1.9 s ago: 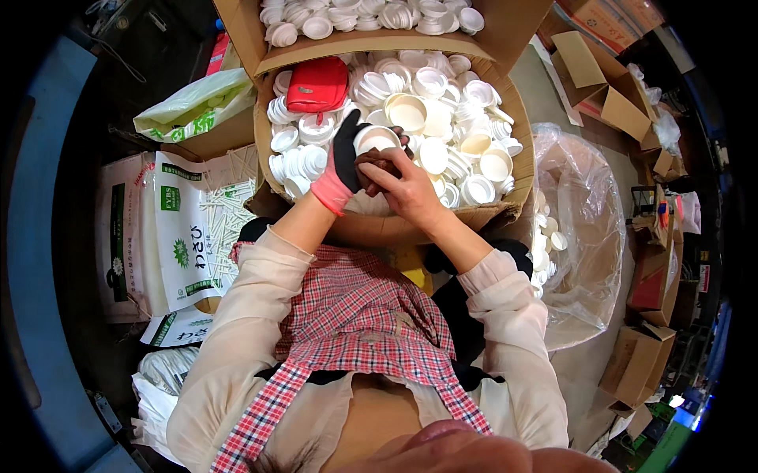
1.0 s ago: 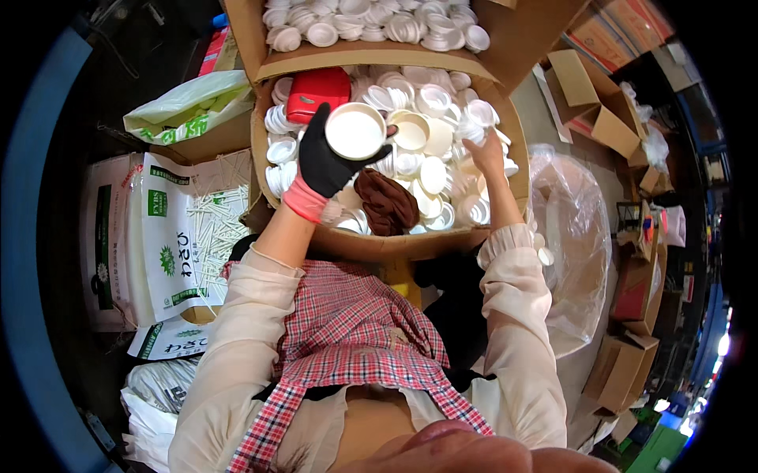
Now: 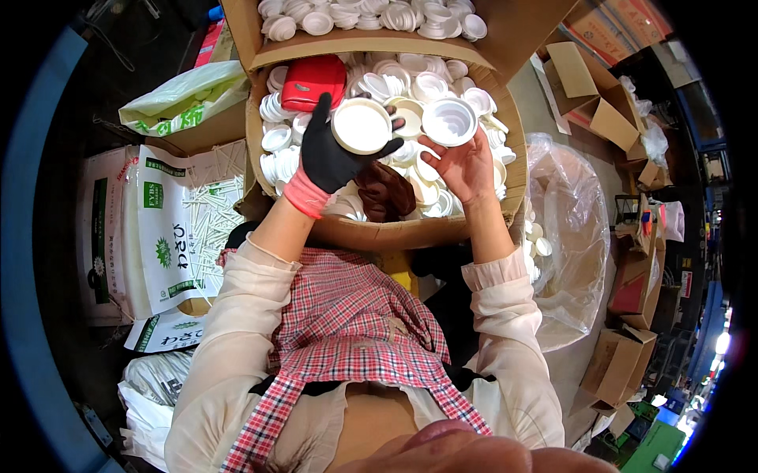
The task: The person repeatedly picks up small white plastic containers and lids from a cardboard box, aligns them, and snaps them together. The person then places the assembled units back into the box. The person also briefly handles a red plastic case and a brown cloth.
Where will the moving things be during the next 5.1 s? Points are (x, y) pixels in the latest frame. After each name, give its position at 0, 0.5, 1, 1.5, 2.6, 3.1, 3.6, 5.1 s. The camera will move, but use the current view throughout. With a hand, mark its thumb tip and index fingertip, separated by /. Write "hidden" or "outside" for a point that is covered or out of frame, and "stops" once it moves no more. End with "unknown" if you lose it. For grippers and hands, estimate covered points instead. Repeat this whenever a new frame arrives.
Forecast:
red zip pouch: (313, 83) (313, 83) (313, 83) (313, 83) (313, 83) (313, 83) (313, 83) (349, 86)
round white plastic container: (361, 125) (379, 136) (378, 138) (383, 137) (416, 137) (420, 129) (525, 166) hidden
stack of small white lids: (450, 122) (405, 145) (393, 145) (392, 144) (420, 141) (426, 131) hidden hidden
left hand: (332, 102)/(380, 101) (396, 152)/(393, 114) (391, 147)/(393, 115) (392, 149)/(398, 119) (411, 155)/(396, 133) (405, 130)/(416, 130) (365, 123)/(362, 118) (320, 120)/(317, 104)
right hand: (470, 125)/(443, 108) (407, 176)/(419, 130) (414, 175)/(395, 142) (417, 175)/(396, 139) (436, 106)/(429, 130) (448, 130)/(436, 126) (537, 168)/(537, 170) (362, 93)/(361, 97)

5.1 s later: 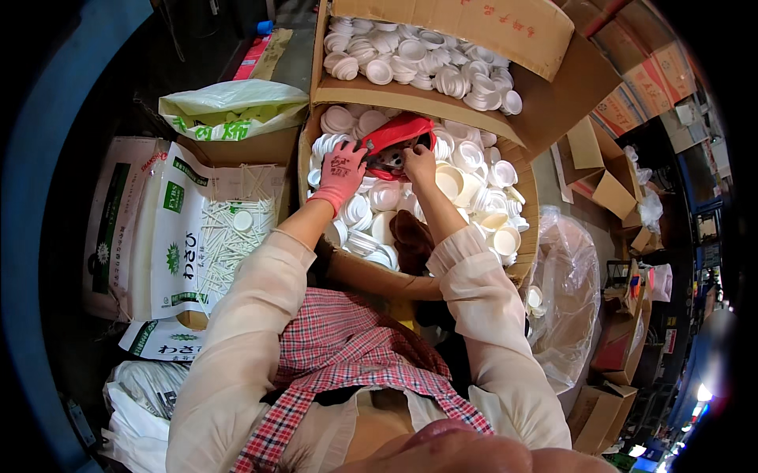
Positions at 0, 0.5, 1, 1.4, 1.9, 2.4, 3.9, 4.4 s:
red zip pouch: (397, 140) (394, 144) (387, 143) (408, 152) (422, 190) (422, 192) (417, 212) (430, 192)
phone in dotted case: (392, 158) (403, 176) (389, 184) (409, 202) (421, 237) (419, 245) (420, 261) (432, 243)
handful of white lids: hidden hidden (378, 47) (385, 66) (382, 109) (360, 113) hidden hidden
left hand: (363, 166)/(362, 149) (384, 96)/(372, 68) (379, 61)/(378, 29) (379, 78)/(395, 54) (375, 152)/(396, 128) (355, 133)/(348, 120) (367, 171)/(378, 142) (342, 138)/(347, 114)
right hand: (404, 147)/(401, 150) (413, 174)/(411, 170) (401, 175)/(397, 169) (421, 190)/(415, 182) (432, 223)/(426, 215) (430, 231)/(423, 220) (430, 245)/(421, 234) (443, 227)/(436, 216)

